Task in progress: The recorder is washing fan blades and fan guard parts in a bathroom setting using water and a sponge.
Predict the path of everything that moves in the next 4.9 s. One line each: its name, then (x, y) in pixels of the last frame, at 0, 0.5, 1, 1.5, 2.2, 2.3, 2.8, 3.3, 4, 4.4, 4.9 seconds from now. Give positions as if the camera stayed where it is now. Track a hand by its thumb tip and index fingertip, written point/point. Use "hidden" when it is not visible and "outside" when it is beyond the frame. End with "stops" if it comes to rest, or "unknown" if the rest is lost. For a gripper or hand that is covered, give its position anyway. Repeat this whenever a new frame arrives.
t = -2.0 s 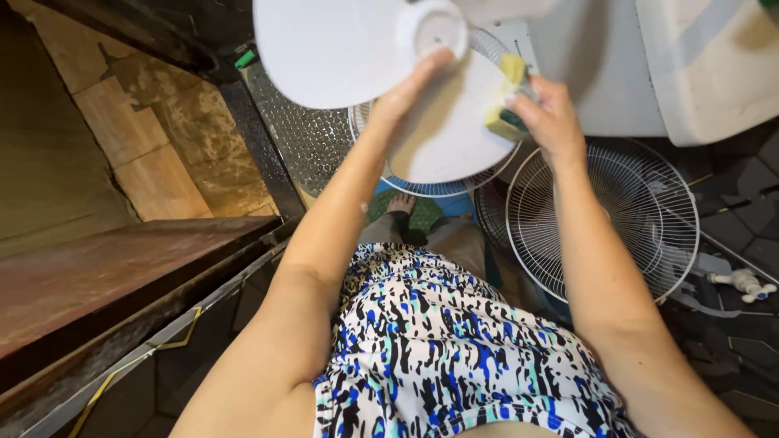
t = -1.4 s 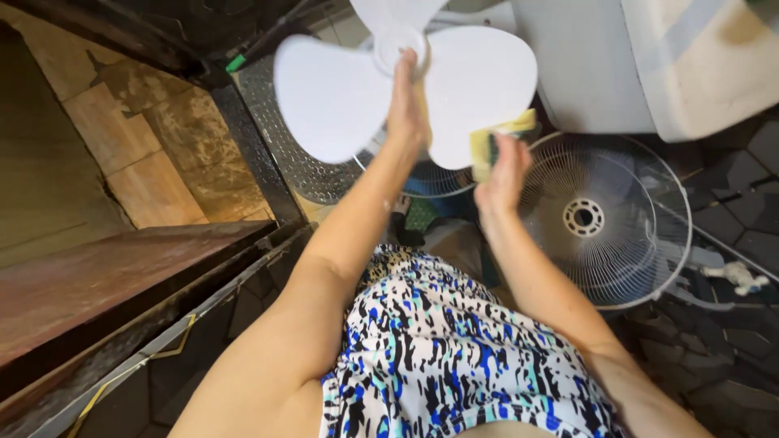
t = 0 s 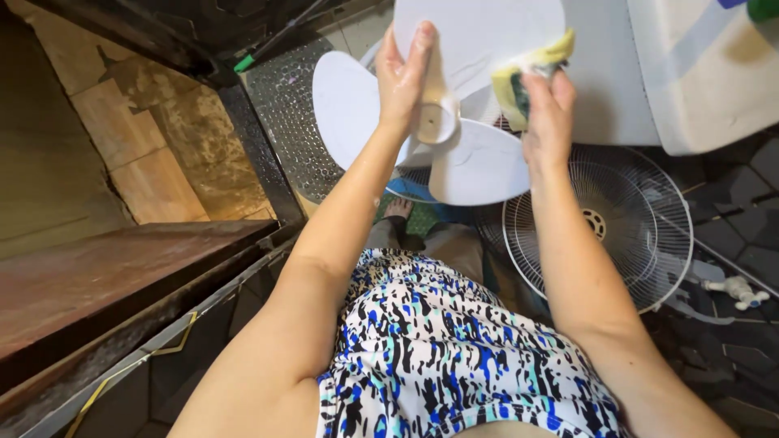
white three-blade fan propeller: (431, 120) (434, 131) (426, 112) (412, 93) (425, 98) (437, 103) (451, 148) (438, 139) (456, 128) (447, 123) (446, 93)
yellow and green sponge: (526, 78) (491, 120) (494, 97) (533, 89) (561, 108) (581, 84) (552, 68) (483, 85) (513, 100) (506, 115) (492, 124)
left hand: (426, 32)/(425, 13) (428, 34)/(428, 26) (412, 14)/(412, 3) (367, 7)/outside (400, 69)/(344, 71) (403, 70)/(319, 58) (463, 141)/(470, 117) (453, 131)/(461, 121) (468, 101)/(469, 94) (459, 81)/(459, 70) (478, 58)/outside
right hand: (527, 74)/(526, 60) (493, 106)/(488, 109) (496, 124)/(501, 114) (514, 105)/(523, 83) (556, 105)/(577, 94) (571, 91)/(597, 69) (544, 79)/(556, 40) (486, 96)/(492, 68) (517, 80)/(510, 79) (499, 119)/(487, 95) (482, 130)/(487, 109)

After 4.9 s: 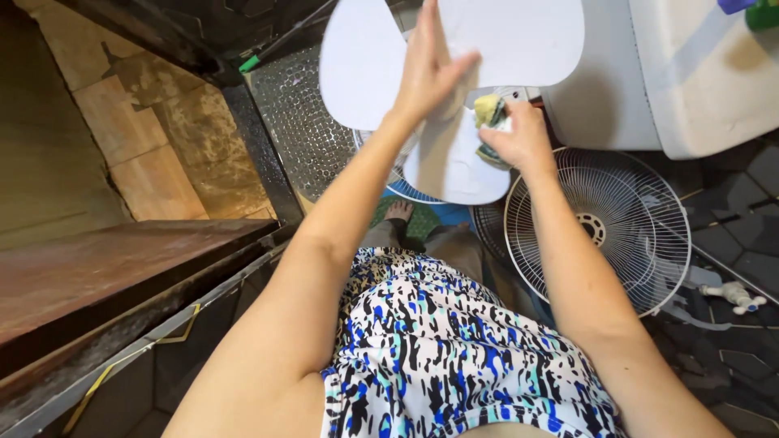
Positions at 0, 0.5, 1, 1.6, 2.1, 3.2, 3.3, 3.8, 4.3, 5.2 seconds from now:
white three-blade fan propeller: (446, 92) (439, 103) (468, 94) (460, 121) (466, 127) (484, 149) (470, 147) (469, 122) (465, 117) (438, 114)
yellow and green sponge: (492, 124) (471, 128) (526, 75) (447, 92) (463, 84) (488, 44) (449, 74) (521, 73) (508, 107) (547, 73)
left hand: (478, 57)/outside (461, 104)/(427, 74) (465, 117)/(474, 120) (491, 125)/(484, 103) (495, 113)/(494, 81) (485, 167)/(476, 170) (475, 156)/(480, 155) (472, 135)/(476, 116) (468, 117)/(463, 102) (437, 116)/(445, 104)
right hand: (481, 130)/(486, 109) (463, 144)/(470, 123) (524, 82)/(529, 44) (456, 113)/(460, 82) (468, 100)/(486, 63) (484, 72)/(484, 39) (479, 81)/(478, 53) (545, 80)/(535, 44) (516, 124)/(504, 92) (542, 90)/(549, 56)

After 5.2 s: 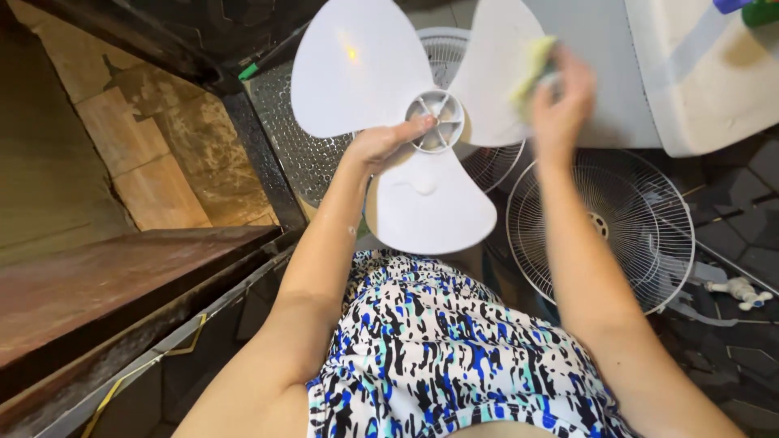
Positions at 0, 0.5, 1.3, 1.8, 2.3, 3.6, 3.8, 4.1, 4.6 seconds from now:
white three-blade fan propeller: (433, 120) (444, 137) (445, 132) (440, 115) (434, 111) (428, 68) (408, 58) (396, 61) (433, 83)
yellow and green sponge: (538, 77) (474, 89) (554, 73) (483, 130) (540, 106) (475, 115) (470, 133) (493, 127) (453, 126)
left hand: (432, 123)/(439, 111) (449, 142)/(447, 121) (447, 140)/(434, 127) (439, 118)/(442, 101) (434, 106)/(442, 101) (430, 71)/(451, 72) (411, 62)/(428, 58) (396, 59)/(416, 60) (430, 85)/(451, 89)
right hand: (533, 94)/(539, 60) (515, 81)/(501, 49) (562, 77)/(573, 47) (521, 130)/(527, 99) (544, 109)/(547, 81) (495, 121)/(485, 100) (499, 135)/(491, 115) (503, 140)/(494, 122) (493, 119)/(481, 93)

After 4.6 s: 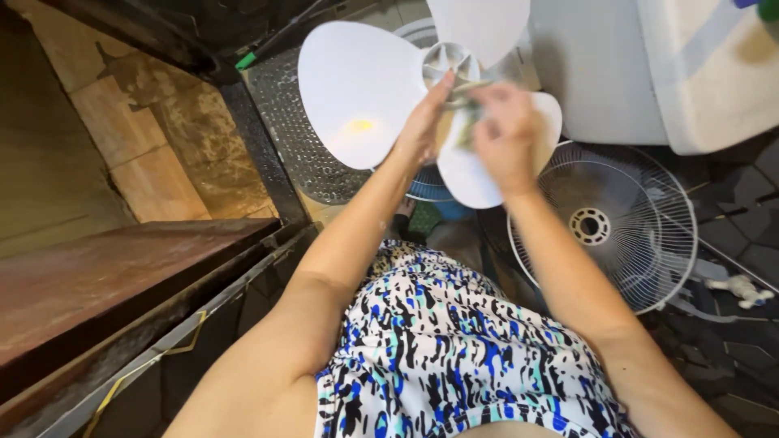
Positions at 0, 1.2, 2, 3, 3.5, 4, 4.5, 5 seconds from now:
white three-blade fan propeller: (449, 73) (473, 87) (473, 90) (484, 103) (474, 96) (487, 103) (486, 102) (486, 109)
yellow and green sponge: (469, 119) (500, 96) (492, 111) (500, 116) (535, 84) (515, 103) (505, 96) (503, 99)
left hand: (447, 75)/(467, 81) (474, 116)/(481, 118) (469, 118)/(472, 110) (481, 128)/(469, 90) (472, 120)/(471, 107) (481, 129)/(473, 101) (487, 131)/(478, 107) (481, 132)/(479, 125)
right hand: (510, 114)/(500, 86) (506, 106)/(508, 78) (495, 118)/(493, 96) (505, 111)/(507, 92) (530, 83)/(536, 58) (519, 101)/(509, 82) (508, 91)/(522, 71) (508, 101)/(502, 79)

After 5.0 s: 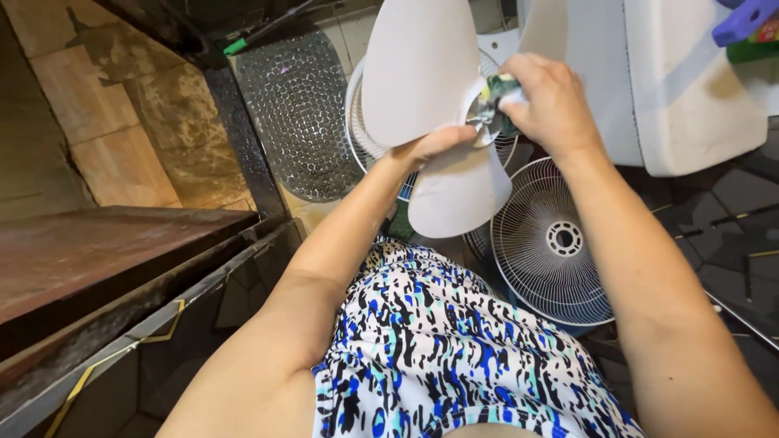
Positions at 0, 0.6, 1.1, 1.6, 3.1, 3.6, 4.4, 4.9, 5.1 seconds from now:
white three-blade fan propeller: (480, 112) (473, 117) (483, 96) (482, 83) (497, 94) (493, 88) (493, 100) (493, 96) (459, 73)
yellow and green sponge: (500, 100) (495, 111) (524, 87) (490, 128) (488, 130) (516, 135) (486, 122) (511, 121) (570, 120)
left hand: (473, 133)/(470, 126) (464, 138)/(460, 118) (477, 120)/(469, 114) (484, 109)/(481, 92) (516, 128)/(508, 101) (505, 118)/(509, 105) (507, 133)/(505, 117) (491, 116)/(492, 110) (462, 80)/(459, 77)
right hand: (504, 103)/(501, 81) (495, 98)/(499, 79) (522, 82)/(524, 64) (492, 130)/(498, 116) (489, 132)/(490, 118) (508, 122)/(510, 110) (489, 128)/(480, 102) (505, 112)/(505, 98) (559, 107)/(564, 96)

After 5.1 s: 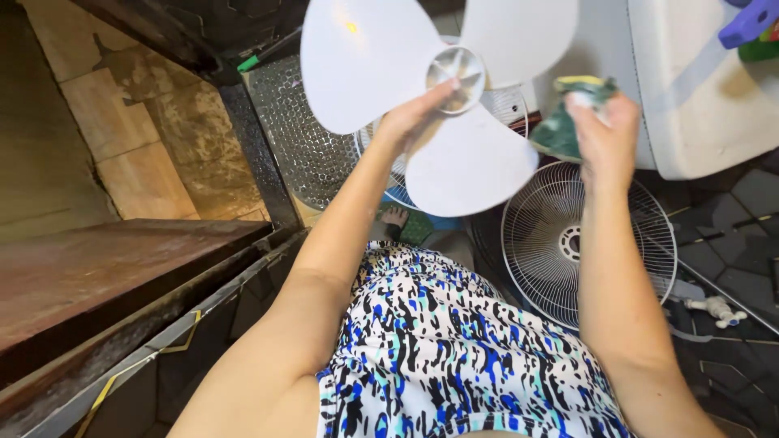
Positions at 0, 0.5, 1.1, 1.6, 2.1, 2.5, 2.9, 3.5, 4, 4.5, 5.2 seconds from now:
white three-blade fan propeller: (455, 79) (474, 98) (446, 69) (491, 78) (493, 87) (495, 89) (496, 110) (489, 158) (480, 111) (490, 109) (528, 93)
yellow and green sponge: (572, 116) (514, 152) (527, 139) (429, 135) (458, 103) (552, 56) (513, 75) (512, 50) (545, 102) (560, 131) hidden
left hand: (457, 86)/(457, 82) (472, 97)/(470, 95) (449, 74)/(446, 86) (482, 96)/(495, 110) (479, 116)/(490, 111) (476, 97)/(497, 122) (477, 116)/(506, 149) (473, 149)/(492, 193) (447, 107)/(486, 137) (475, 118)/(499, 139) (531, 105)/(558, 100)
right hand: (559, 104)/(564, 92) (488, 150)/(493, 137) (516, 127)/(519, 112) (464, 143)/(449, 116) (453, 146)/(441, 116) (535, 103)/(532, 75) (545, 92)/(537, 60) (542, 71)/(543, 34) (538, 134)/(533, 105) (554, 140)/(558, 121) (635, 30)/(654, 12)

